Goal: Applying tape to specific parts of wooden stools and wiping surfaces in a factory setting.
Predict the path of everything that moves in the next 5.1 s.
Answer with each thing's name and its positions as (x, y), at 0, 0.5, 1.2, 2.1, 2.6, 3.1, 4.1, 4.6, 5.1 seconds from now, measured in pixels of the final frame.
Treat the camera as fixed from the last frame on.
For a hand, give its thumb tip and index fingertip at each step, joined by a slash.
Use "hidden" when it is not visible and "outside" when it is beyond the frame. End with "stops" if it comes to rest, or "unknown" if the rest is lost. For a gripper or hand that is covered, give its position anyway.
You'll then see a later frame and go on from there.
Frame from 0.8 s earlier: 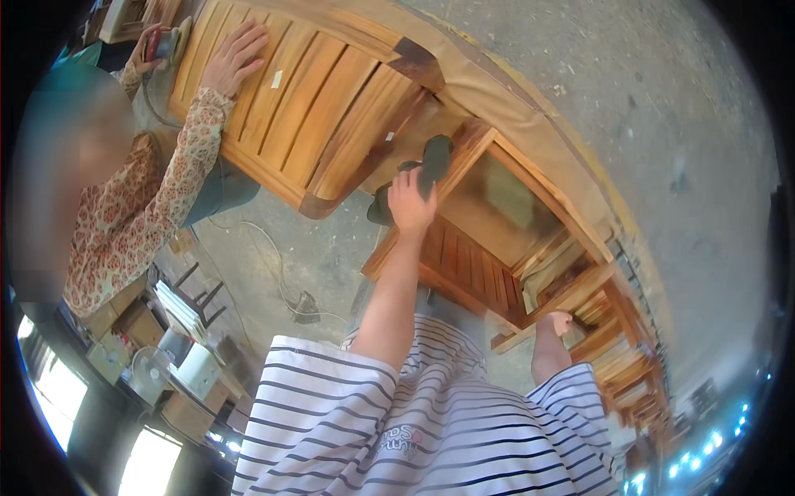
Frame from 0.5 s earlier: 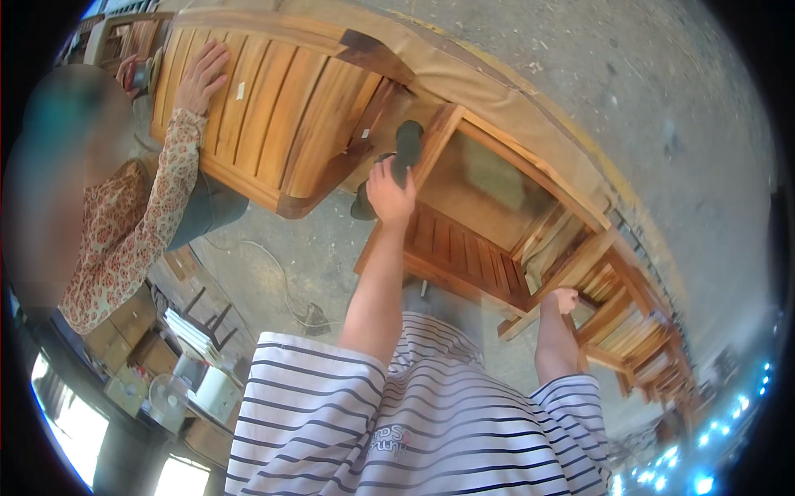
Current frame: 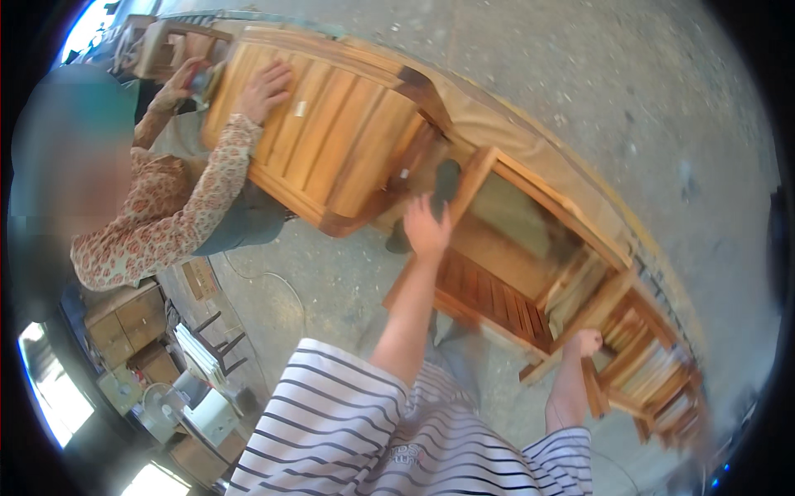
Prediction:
dark green cloth: (435, 198) (434, 200) (408, 156) (507, 347) (639, 384) (625, 382) stops
roll of masking tape: hidden hidden hidden (557, 405) (563, 436) (521, 403) (456, 360) (474, 346) (475, 352)
left hand: (436, 203)/(421, 195) (439, 207)/(426, 196) (441, 162)/(421, 150) (511, 393)/(514, 383) (613, 435)/(630, 425) (520, 410)/(527, 398) (452, 352)/(449, 349) (466, 341)/(463, 339) (468, 353)/(466, 345)
right hand: (594, 330)/(589, 331) (596, 330)/(594, 331) (584, 319)/(583, 314) (560, 411)/(564, 408) (562, 448)/(570, 444) (516, 405)/(528, 392) (456, 351)/(457, 350) (472, 346)/(474, 343) (475, 352)/(480, 337)

